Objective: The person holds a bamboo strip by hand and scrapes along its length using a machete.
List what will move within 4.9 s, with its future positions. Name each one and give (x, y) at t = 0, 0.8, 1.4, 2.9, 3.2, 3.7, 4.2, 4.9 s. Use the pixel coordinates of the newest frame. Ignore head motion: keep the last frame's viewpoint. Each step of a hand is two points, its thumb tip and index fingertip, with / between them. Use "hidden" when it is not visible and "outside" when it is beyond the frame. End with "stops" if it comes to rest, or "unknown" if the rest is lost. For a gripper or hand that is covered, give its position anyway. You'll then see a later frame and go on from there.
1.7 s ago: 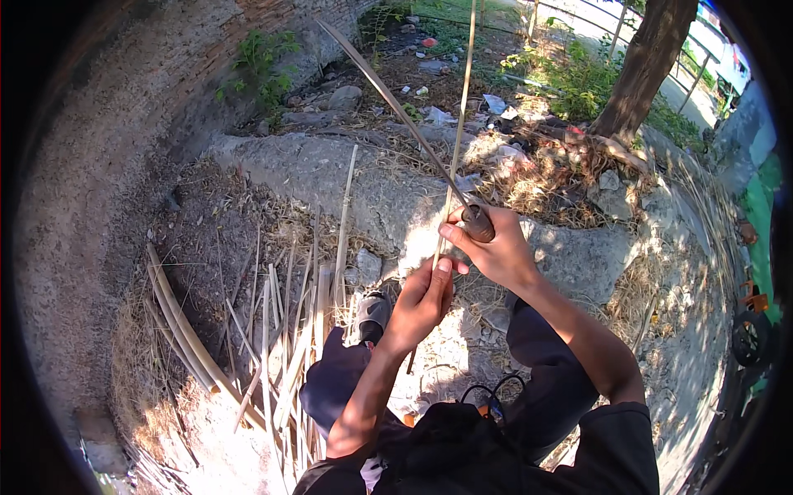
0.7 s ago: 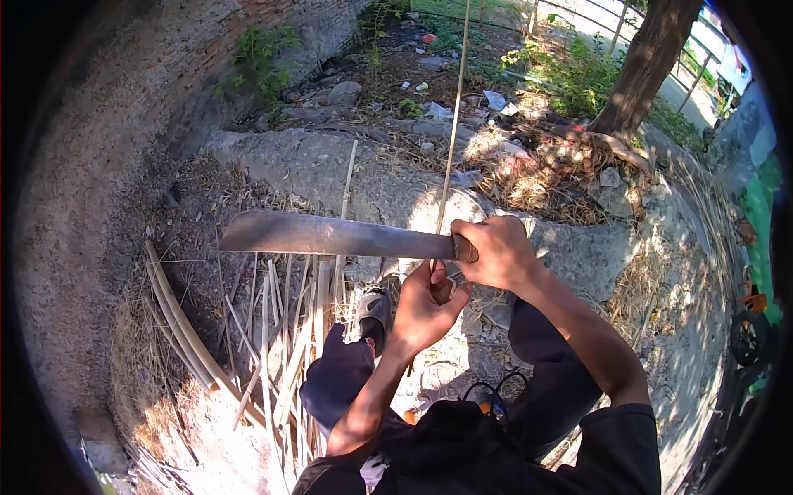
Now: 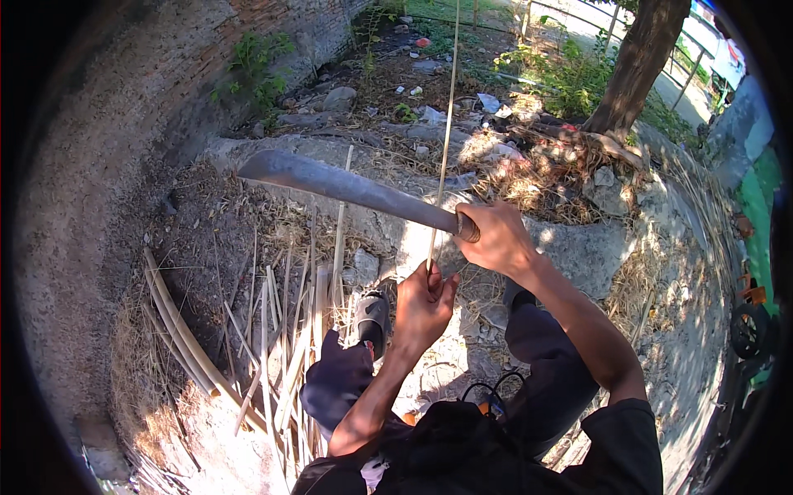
machete with wooden handle: (372, 194) (380, 197) (383, 216) (372, 235) (378, 210) (374, 235) (403, 183) (387, 219)
long thin bamboo strip: (444, 167) (445, 170) (450, 168) (449, 177) (451, 177) (449, 183) (453, 186) (456, 187)
left hand: (455, 275)/(437, 284) (447, 272)/(437, 282) (431, 257)/(431, 268) (430, 259)/(434, 275) (432, 260)/(434, 282) (432, 262)/(432, 272) (434, 263)/(435, 282) (437, 260)/(428, 266)
right hand: (459, 239)/(462, 224) (469, 227)/(472, 218) (470, 240)/(467, 221) (456, 246)/(455, 232) (459, 241)/(459, 225) (457, 249)/(457, 236) (468, 229)/(471, 218) (465, 245)/(463, 224)

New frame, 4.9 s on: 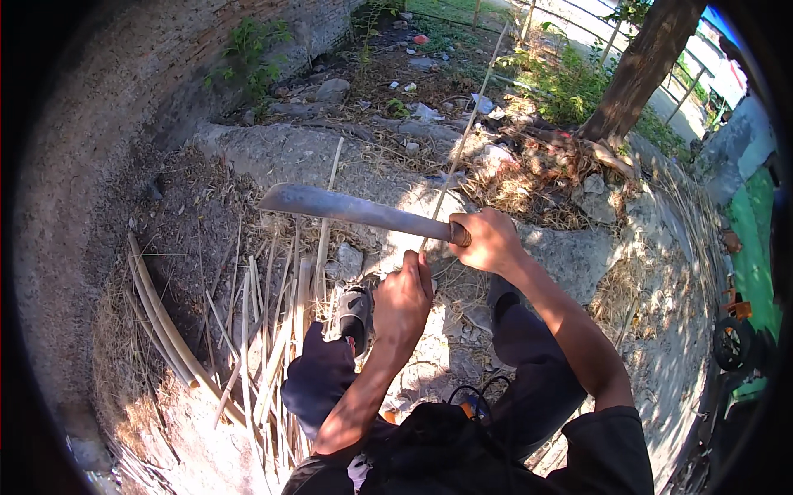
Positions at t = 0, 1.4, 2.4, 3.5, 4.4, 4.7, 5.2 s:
machete with wooden handle: (374, 215) (372, 211) (369, 208) (432, 150) (508, 115) (453, 112) (559, 108)
long thin bamboo strip: (446, 186) (437, 184) (443, 178) (459, 194) (369, 250) (395, 247) (513, 211)
left hand: (424, 259)/(414, 265) (415, 258)/(418, 276) (420, 255)/(420, 282) (433, 264)/(428, 294) (339, 380)/(350, 399) (378, 371)/(385, 381) (476, 298)/(472, 300)
right hand: (452, 244)/(451, 223) (451, 240)/(452, 226) (460, 230)/(461, 224) (484, 213)/(488, 203) (513, 187)/(522, 194) (474, 227)/(465, 233) (515, 219)/(511, 225)

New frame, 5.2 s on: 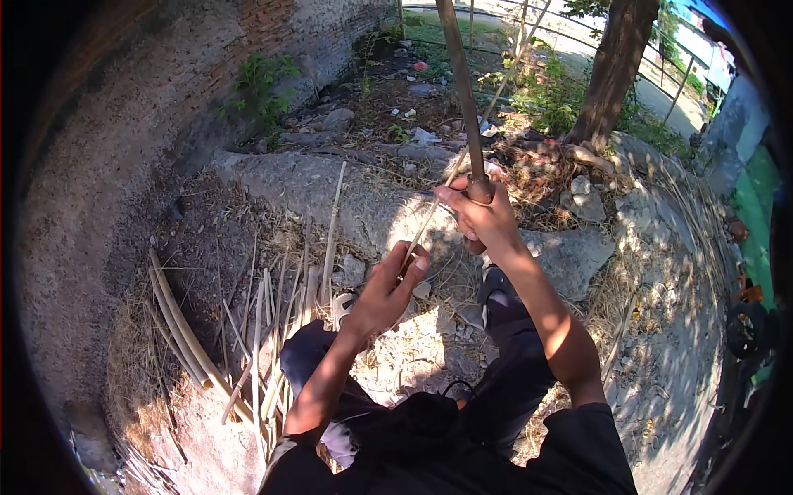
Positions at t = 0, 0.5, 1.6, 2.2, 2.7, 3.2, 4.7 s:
machete with wooden handle: (467, 105) (419, 144) (380, 213) (384, 209) (367, 251) (366, 251) (394, 205)
long thin bamboo strip: (445, 188) (432, 188) (427, 193) (425, 200) (416, 197) (413, 198) (421, 221)
left hand: (422, 258)/(425, 265) (419, 242)/(432, 259) (416, 255)/(420, 276) (413, 259)/(416, 278) (405, 255)/(410, 276) (405, 255)/(408, 277) (411, 262)/(412, 284)
right hand: (442, 192)/(445, 199) (456, 216)/(473, 221) (446, 241)/(447, 226) (449, 234)/(449, 226) (439, 254)/(435, 243) (439, 253)/(436, 245) (457, 231)/(457, 220)

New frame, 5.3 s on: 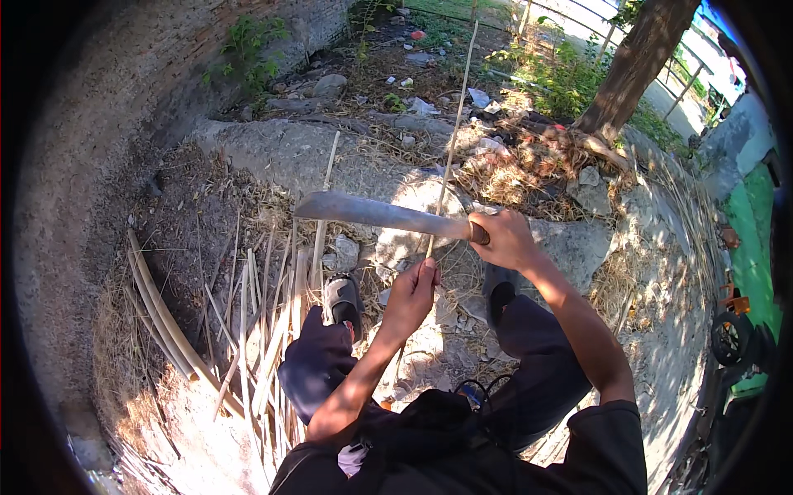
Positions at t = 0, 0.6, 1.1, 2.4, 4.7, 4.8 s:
machete with wooden handle: (399, 218) (378, 247) (370, 254) (369, 247) (378, 207) (400, 163)
long thin bamboo strip: (441, 198) (439, 186) (439, 182) (425, 182) (434, 229) (429, 239)
left hand: (430, 261)/(435, 284) (428, 258)/(439, 266) (427, 258)/(441, 272) (419, 259)/(423, 277) (409, 298)/(408, 314) (395, 325)/(394, 340)
right hand: (473, 244)/(470, 222) (465, 252)/(463, 234) (464, 254)/(458, 241) (459, 253)/(449, 235) (458, 234)/(456, 215) (475, 210)/(475, 195)

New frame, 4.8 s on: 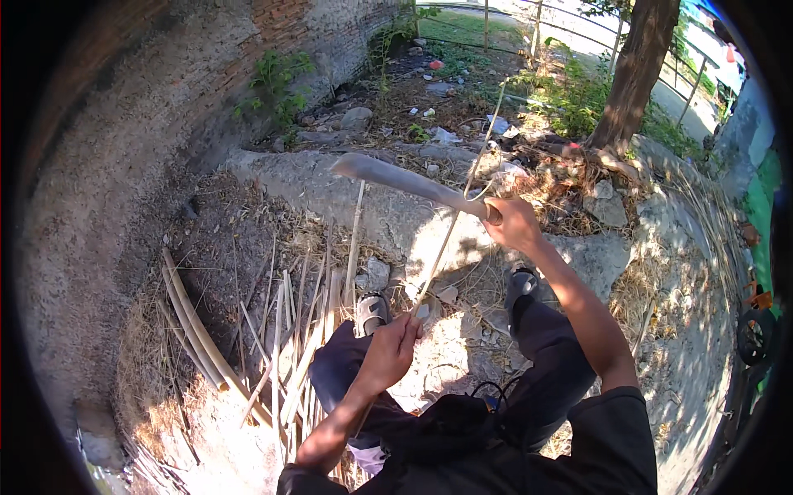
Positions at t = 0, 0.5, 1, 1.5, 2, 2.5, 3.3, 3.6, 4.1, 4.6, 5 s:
machete with wooden handle: (419, 186) (375, 224) (482, 108) (500, 129) (395, 210) (392, 253) (391, 243) (395, 234) (410, 211) (396, 253) (407, 218)
long thin bamboo strip: (444, 245) (417, 247) (468, 184) (492, 207) (461, 191) (461, 200) (460, 196) (460, 195) (469, 196) (458, 202) (464, 202)
left hand: (416, 318)/(416, 333) (390, 330)/(396, 348) (446, 240)/(457, 266) (463, 255)/(482, 272) (449, 257)/(464, 273) (453, 268)/(462, 274) (449, 265)/(457, 270) (449, 268)/(455, 270) (453, 275)/(456, 279) (457, 270)/(451, 280) (475, 294)/(442, 296)
right hand: (486, 223)/(485, 210) (451, 251)/(454, 240) (477, 208)/(475, 206) (489, 225)/(490, 224) (476, 251)/(483, 237) (469, 266)/(471, 249) (467, 257)/(468, 245) (476, 249)/(472, 237) (479, 243)/(479, 230) (473, 265)/(471, 253) (475, 252)/(475, 236)

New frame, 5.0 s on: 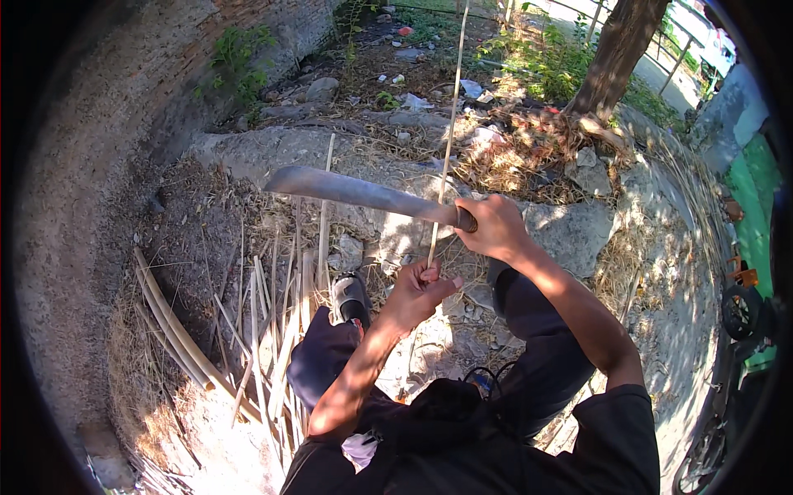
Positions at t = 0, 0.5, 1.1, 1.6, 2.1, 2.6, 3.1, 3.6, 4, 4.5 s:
machete with wooden handle: (378, 197) (378, 197) (370, 237) (514, 198) (549, 334) (532, 384) (541, 445) (543, 442) (542, 437) (569, 369)
long thin bamboo strip: (444, 177) (444, 173) (429, 236) (273, 356) (224, 325) (315, 248) (434, 245) (464, 232) (454, 212) (487, 297)
left hand: (461, 283)/(423, 287) (457, 280)/(423, 287) (420, 336)/(401, 353) (301, 436)/(322, 441) (279, 431)/(300, 442) (298, 345)/(300, 355) (393, 297)/(385, 316) (427, 272)/(418, 285) (419, 246)/(410, 257) (430, 363)/(430, 372)
right hand: (458, 232)/(457, 214) (459, 227)/(458, 207) (461, 268)/(461, 249) (565, 309)/(582, 304) (542, 367)/(549, 368) (529, 423)/(533, 416) (537, 452)/(546, 440) (540, 450)/(545, 438) (543, 440)/(543, 435) (564, 411)/(565, 396)

